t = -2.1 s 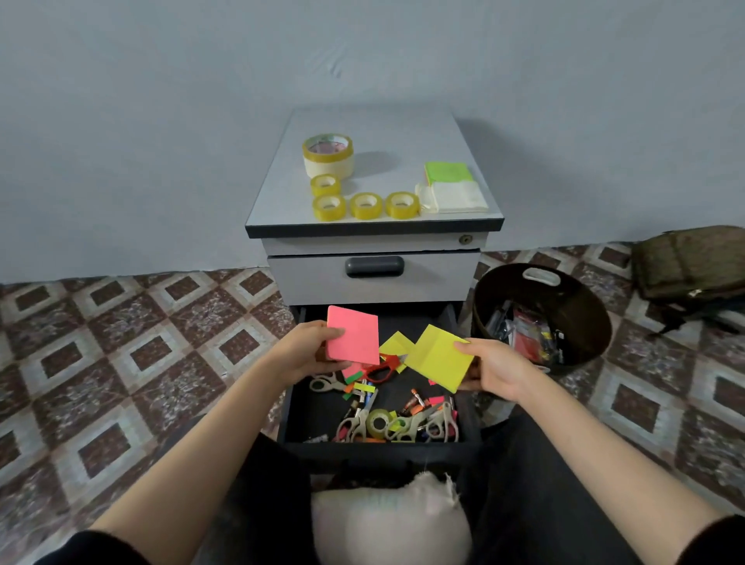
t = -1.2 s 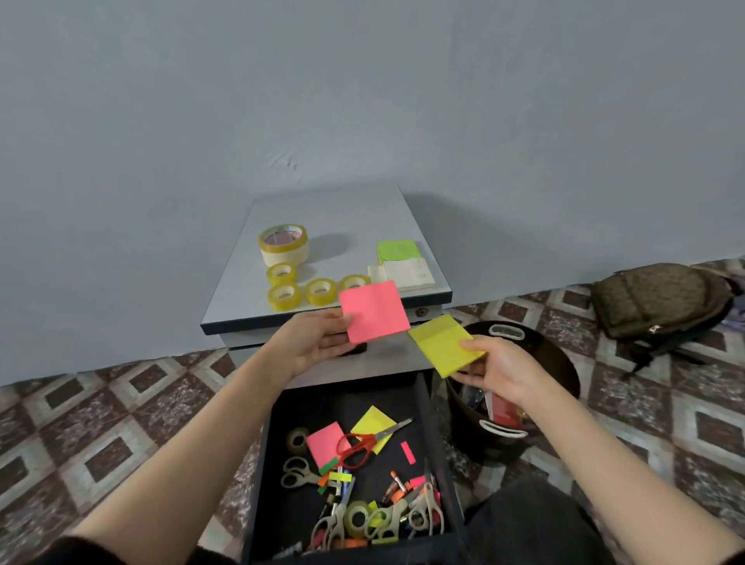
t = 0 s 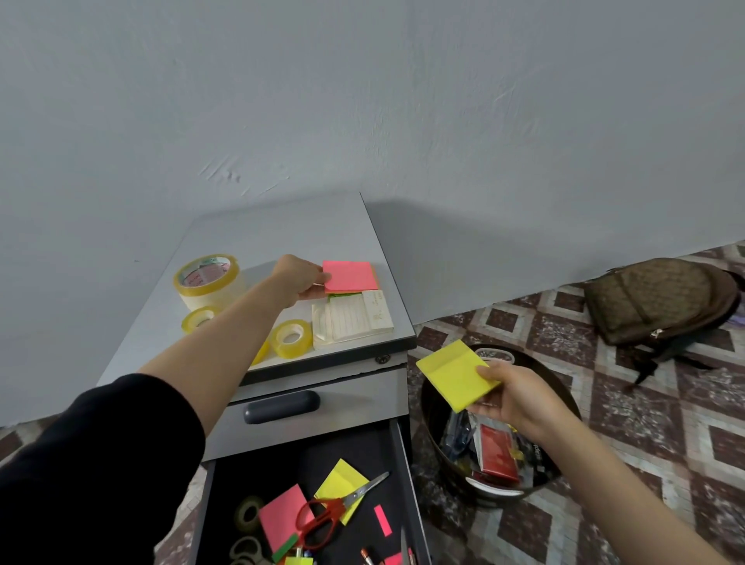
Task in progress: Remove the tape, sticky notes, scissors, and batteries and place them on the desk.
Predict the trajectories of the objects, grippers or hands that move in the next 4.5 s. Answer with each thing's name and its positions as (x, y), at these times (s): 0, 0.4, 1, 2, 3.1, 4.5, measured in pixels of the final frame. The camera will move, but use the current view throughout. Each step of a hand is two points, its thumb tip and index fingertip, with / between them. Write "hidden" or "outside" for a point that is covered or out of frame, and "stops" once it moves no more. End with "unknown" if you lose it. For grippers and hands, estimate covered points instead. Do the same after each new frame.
yellow sticky note pad: (456, 374) (453, 374) (422, 341) (349, 271) stops
left hand: (330, 278)/(328, 276) (319, 282)/(323, 278) (309, 290)/(315, 279) (251, 319)/(259, 307) (230, 414)/(228, 419) (266, 520)/(270, 490)
right hand: (472, 370)/(466, 366) (468, 371)/(462, 364) (436, 335)/(439, 335) (378, 273)/(375, 270) (318, 346)/(318, 354) (351, 493)/(333, 454)

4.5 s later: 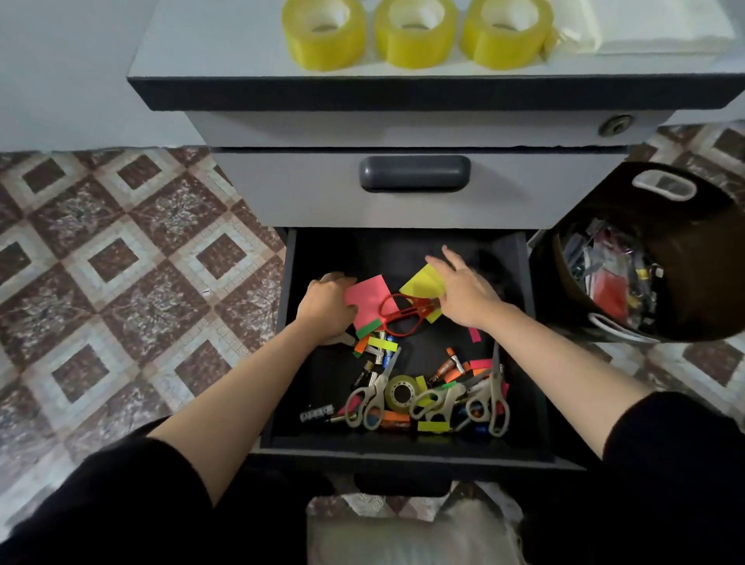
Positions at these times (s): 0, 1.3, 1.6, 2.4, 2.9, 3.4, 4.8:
pink sticky note pad: (369, 299) (349, 304) (354, 325) (344, 362) (428, 286) (608, 106) outside
yellow sticky note pad: (424, 289) (443, 313) (446, 326) (469, 381) (560, 316) outside outside
left hand: (352, 302)/(352, 275) (328, 305)/(327, 296) (332, 331)/(329, 317) (329, 376)/(337, 343) (411, 296)/(403, 275) (580, 80)/(570, 97) outside
right hand: (445, 298)/(427, 256) (463, 303)/(453, 297) (466, 324)/(474, 315) (496, 368)/(500, 371) (604, 316)/(608, 309) outside outside

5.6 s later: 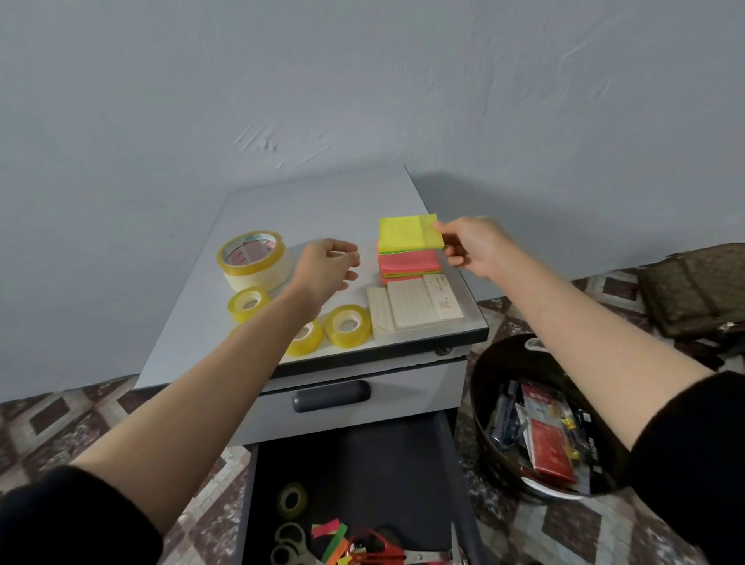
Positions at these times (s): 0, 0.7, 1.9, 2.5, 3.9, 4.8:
yellow sticky note pad: (410, 233) (408, 248) stops
white-handled scissors: outside outside outside outside (422, 554) (405, 558)
left hand: (353, 251)/(356, 246) (341, 266)/(342, 259) outside outside outside outside
right hand: (432, 231)/(440, 233) (427, 241)/(432, 241) (372, 521)/(368, 535) (383, 555)/(387, 564) outside/(436, 557) outside

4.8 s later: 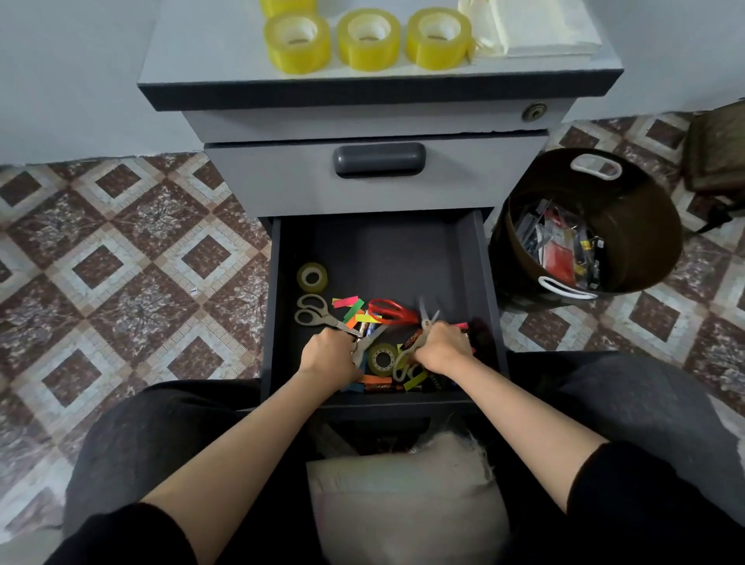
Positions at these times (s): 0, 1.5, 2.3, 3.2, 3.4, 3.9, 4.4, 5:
white-handled scissors: (362, 346) outside outside outside stops
white-handled scissors: (425, 325) outside outside outside outside outside outside outside
left hand: (361, 369)/(344, 359) outside outside outside outside outside (235, 24)/outside (297, 319)/(289, 307)
right hand: (412, 351)/(429, 337) outside outside outside outside outside outside (388, 292)/(383, 306)

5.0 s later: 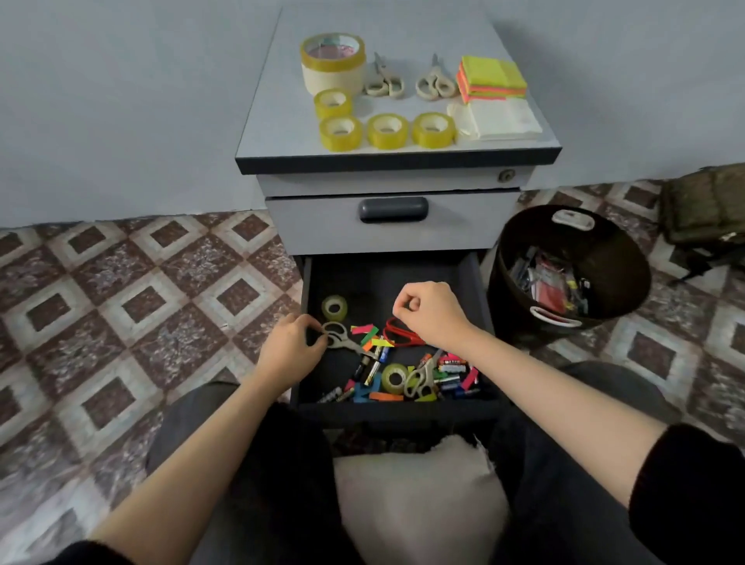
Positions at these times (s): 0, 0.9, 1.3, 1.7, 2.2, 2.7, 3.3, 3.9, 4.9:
white-handled scissors: (340, 338) (333, 337) (349, 360) (347, 368) (350, 369) (347, 364) (361, 303) (397, 109) (408, 72)
white-handled scissors: (421, 377) (415, 358) (415, 361) (417, 356) (414, 357) (415, 356) (438, 302) (529, 114) (560, 103)
left hand: (326, 330)/(319, 322) (335, 362)/(356, 327) (332, 359)/(336, 337) (345, 360)/(334, 345) (340, 382)/(337, 350) (348, 373)/(336, 357) (367, 324)/(347, 310) (405, 124)/(374, 146) (426, 58)/(398, 62)
right hand: (400, 306)/(396, 316) (398, 381)/(422, 355) (412, 384)/(423, 359) (404, 376)/(421, 370) (402, 381)/(419, 371) (397, 378)/(420, 371) (418, 336)/(443, 321) (479, 153)/(506, 158) (526, 130)/(530, 131)

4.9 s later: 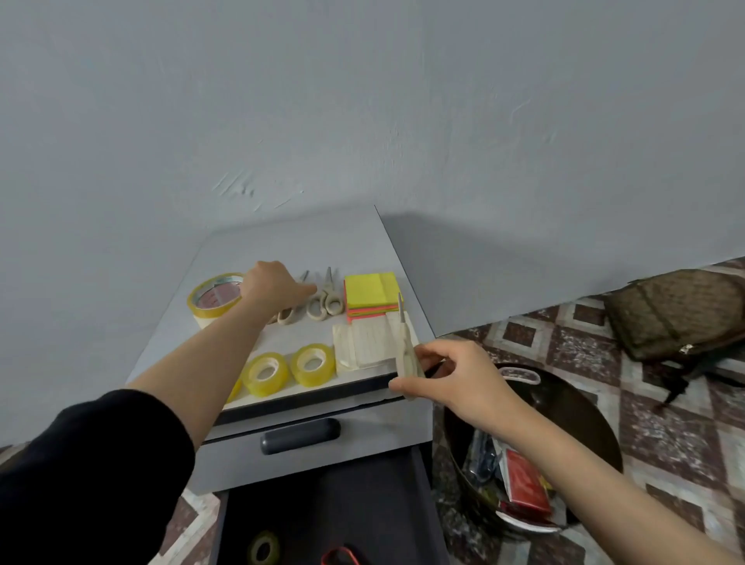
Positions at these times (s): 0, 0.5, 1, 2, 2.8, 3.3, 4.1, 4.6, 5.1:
white-handled scissors: (407, 353) (365, 332) (281, 302) (304, 290) (309, 299) (309, 299) hidden hidden hidden
red-handled scissors: (341, 557) (341, 557) (341, 557) (341, 557) (341, 557) (341, 557) outside outside outside
left hand: (311, 284)/(280, 296) (269, 275)/(258, 286) (181, 339)/(171, 319) (190, 351)/(187, 329) (169, 381)/(164, 358) outside outside outside outside
right hand: (383, 380)/(396, 369) (342, 362)/(356, 350) (260, 329)/(287, 326) (297, 301)/(320, 289) (305, 329)/(308, 341) outside outside outside outside

